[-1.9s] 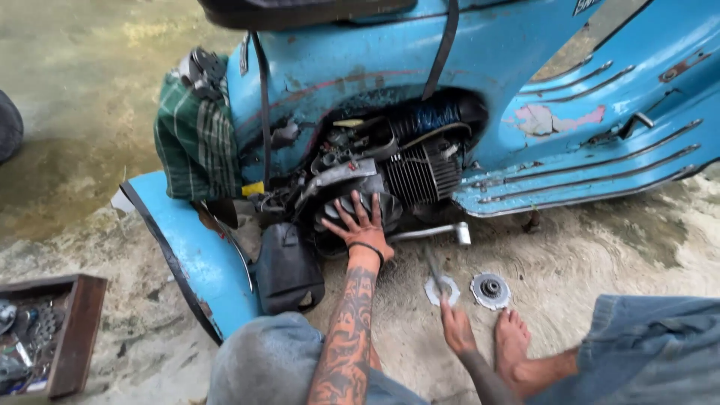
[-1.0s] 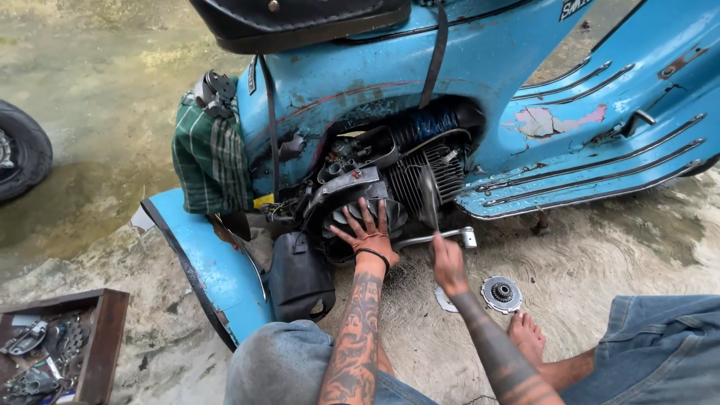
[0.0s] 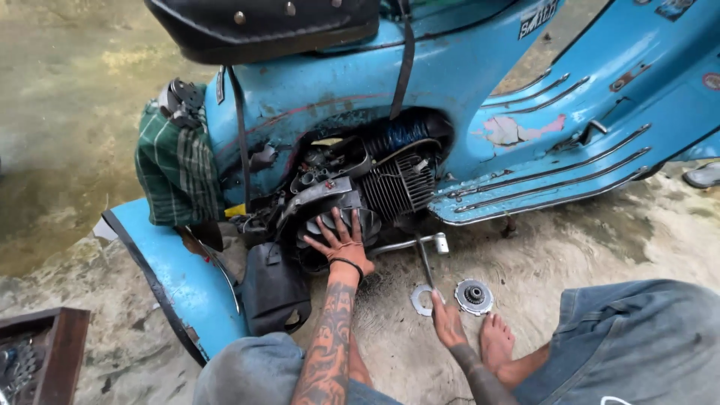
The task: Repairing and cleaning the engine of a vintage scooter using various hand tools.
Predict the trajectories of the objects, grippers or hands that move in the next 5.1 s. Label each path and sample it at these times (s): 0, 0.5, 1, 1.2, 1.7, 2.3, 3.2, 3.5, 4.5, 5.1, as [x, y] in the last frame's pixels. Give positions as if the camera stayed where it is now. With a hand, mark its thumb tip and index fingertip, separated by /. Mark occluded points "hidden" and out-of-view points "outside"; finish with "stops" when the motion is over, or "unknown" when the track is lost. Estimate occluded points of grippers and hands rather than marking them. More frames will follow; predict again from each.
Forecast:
long wire brush with red handle: [426, 268] [438, 231] [447, 194] [421, 281] [436, 243] [435, 239] [428, 215] [409, 226] [409, 239] [414, 242]
left hand: [370, 263]/[354, 210] [374, 260]/[354, 210] [377, 264]/[353, 211] [375, 264]/[350, 209] [372, 266]/[349, 212] [365, 268]/[348, 211] [368, 265]/[346, 213] [367, 264]/[346, 214] [358, 265]/[344, 232] [346, 252]/[332, 226]
right hand: [431, 292]/[430, 319] [439, 252]/[433, 284] [450, 213]/[441, 245] [428, 303]/[428, 335] [440, 260]/[434, 293] [440, 251]/[420, 274] [433, 238]/[422, 271] [416, 254]/[408, 280] [419, 264]/[413, 291] [421, 264]/[419, 288]

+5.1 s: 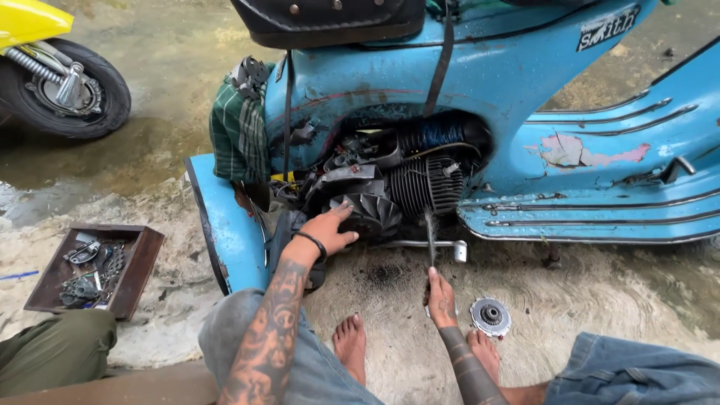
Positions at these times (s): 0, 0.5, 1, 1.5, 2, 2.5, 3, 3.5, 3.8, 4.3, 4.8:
long wire brush with red handle: [431, 244] [429, 242] [427, 246] [425, 221] [424, 241] [420, 237] [415, 221] [413, 214] [416, 217] [417, 224] [414, 232]
left hand: [356, 235]/[352, 209] [364, 233]/[354, 204] [364, 229]/[354, 201] [369, 230]/[359, 200] stops
right hand: [432, 267]/[425, 290] [431, 270]/[428, 290] [429, 272]/[424, 293] [427, 247]/[424, 268] [427, 265]/[428, 288] [423, 259]/[420, 279] [421, 244]/[415, 262] [417, 238]/[414, 260] [420, 242]/[419, 265] [421, 248]/[417, 269] [412, 255]/[409, 274]

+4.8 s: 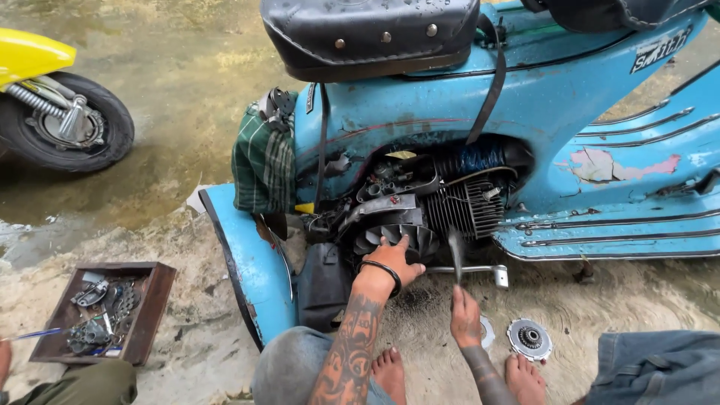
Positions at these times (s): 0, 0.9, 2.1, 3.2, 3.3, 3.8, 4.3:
long wire brush with red handle: [457, 262] [454, 235] [467, 211] [480, 265] [478, 227] [480, 276] [479, 288]
right hand: [458, 287]/[455, 308] [459, 260]/[457, 292] [470, 241]/[465, 269] [481, 293]/[476, 323] [480, 259]/[475, 289] [484, 301]/[482, 326] [482, 315]/[481, 341]

